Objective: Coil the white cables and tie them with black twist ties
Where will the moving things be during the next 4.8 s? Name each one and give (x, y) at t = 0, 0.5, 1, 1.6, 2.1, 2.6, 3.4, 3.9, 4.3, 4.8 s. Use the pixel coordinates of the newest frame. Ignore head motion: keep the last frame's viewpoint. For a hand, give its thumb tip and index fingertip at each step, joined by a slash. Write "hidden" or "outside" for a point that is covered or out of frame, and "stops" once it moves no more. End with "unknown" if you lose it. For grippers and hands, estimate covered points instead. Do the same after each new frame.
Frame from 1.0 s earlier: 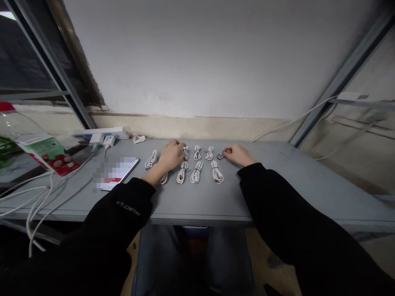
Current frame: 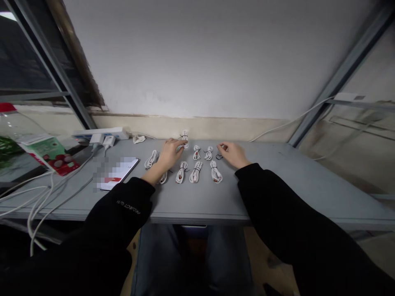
coiled white cable: (184, 139) (208, 146) (203, 153) (201, 151) (200, 151) (199, 152) (200, 152) (201, 154) (201, 152) (200, 149)
black twist tie: hidden (208, 146) (203, 152) (201, 152) (200, 152) (201, 152) (201, 152) (201, 155) (202, 154) (202, 150)
left hand: (182, 147)/(188, 143) (195, 156)/(204, 155) (199, 162)/(200, 148) (200, 158)/(197, 156) (201, 159)/(198, 157) (201, 157)/(202, 159) (200, 157)/(202, 156) (199, 159)/(203, 159) (200, 155)/(204, 156) (204, 159)/(201, 151)
right hand: (218, 146)/(218, 148) (207, 147)/(211, 137) (203, 153)/(206, 146) (203, 153)/(206, 151) (203, 154)/(201, 154) (204, 155)/(203, 156) (204, 156)/(201, 154) (203, 159)/(202, 161) (204, 156)/(201, 157) (203, 150)/(206, 153)

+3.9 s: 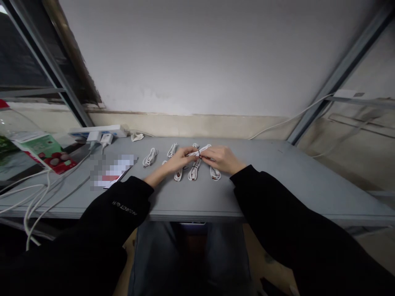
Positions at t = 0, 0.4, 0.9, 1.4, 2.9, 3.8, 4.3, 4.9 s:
coiled white cable: (199, 152) (200, 150) (199, 147) (197, 146) hidden (184, 151) (185, 152) (185, 154)
black twist tie: (199, 153) (200, 151) (200, 148) (205, 148) (231, 151) stops
left hand: (198, 156)/(201, 156) (198, 153)/(202, 153) (202, 157)/(199, 149) (193, 151)/(197, 147) unknown
right hand: (202, 157)/(200, 159) (202, 154)/(199, 155) (201, 147)/(204, 151) (204, 143)/(208, 148) (235, 149)/(236, 150) (201, 154)/(195, 149) (196, 157)/(191, 151) (198, 156)/(195, 143)

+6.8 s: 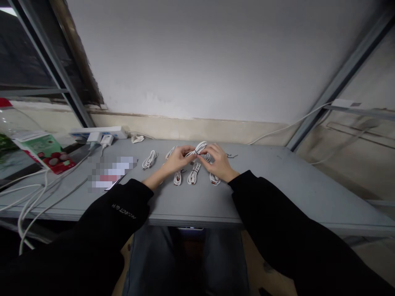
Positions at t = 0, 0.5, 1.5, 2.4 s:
coiled white cable: (196, 151) (197, 150) (186, 145) (185, 147)
black twist tie: (196, 153) (197, 152) (226, 149) hidden
left hand: (198, 155)/(200, 153) (190, 153)/(195, 151) (188, 147)/(188, 145) (189, 147)/(189, 148)
right hand: (199, 155)/(201, 156) (199, 155)/(201, 160) (227, 150)/(231, 151) (211, 151)/(213, 147)

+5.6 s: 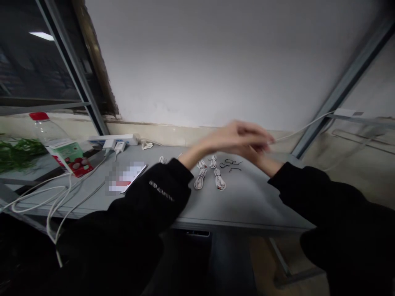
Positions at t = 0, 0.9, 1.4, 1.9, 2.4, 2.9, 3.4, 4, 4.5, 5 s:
coiled white cable: (212, 162) (212, 162) (212, 159) (211, 155) (210, 152) (205, 154) (206, 154) (206, 153) (206, 153) (204, 156)
left hand: (265, 139)/(269, 145) (216, 128)/(217, 134) (230, 160)/(223, 163) (218, 156)/(211, 160) (204, 156)/(211, 141) (207, 153)/(209, 156) (208, 151)/(208, 159) (207, 153)/(206, 159) (208, 153)/(206, 160) (208, 150)/(204, 162)

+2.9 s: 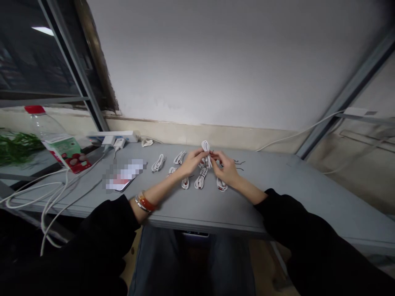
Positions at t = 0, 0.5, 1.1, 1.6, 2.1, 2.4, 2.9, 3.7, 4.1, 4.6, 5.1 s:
black twist tie: (209, 153) (210, 153) (210, 155) (210, 155) (210, 156) (209, 154) (208, 156) (212, 154) (221, 148) (245, 154) (246, 163)
left hand: (209, 151)/(211, 155) (210, 149)/(209, 158) (209, 151)/(207, 158) (209, 152)/(207, 159) (209, 148)/(205, 161) (209, 149)/(203, 160) (205, 151)/(204, 156) (209, 148)/(205, 160) (211, 155)/(206, 163) (200, 149)/(202, 155) (216, 157)/(215, 155)
right hand: (212, 158)/(209, 156) (212, 157)/(209, 154) (212, 155)/(212, 160) (211, 156)/(213, 161) (210, 158)/(210, 160) (210, 156)/(211, 157) (207, 157)/(210, 158) (212, 154)/(214, 155) (221, 147)/(224, 147) (247, 152)/(259, 154) (249, 161)/(262, 160)

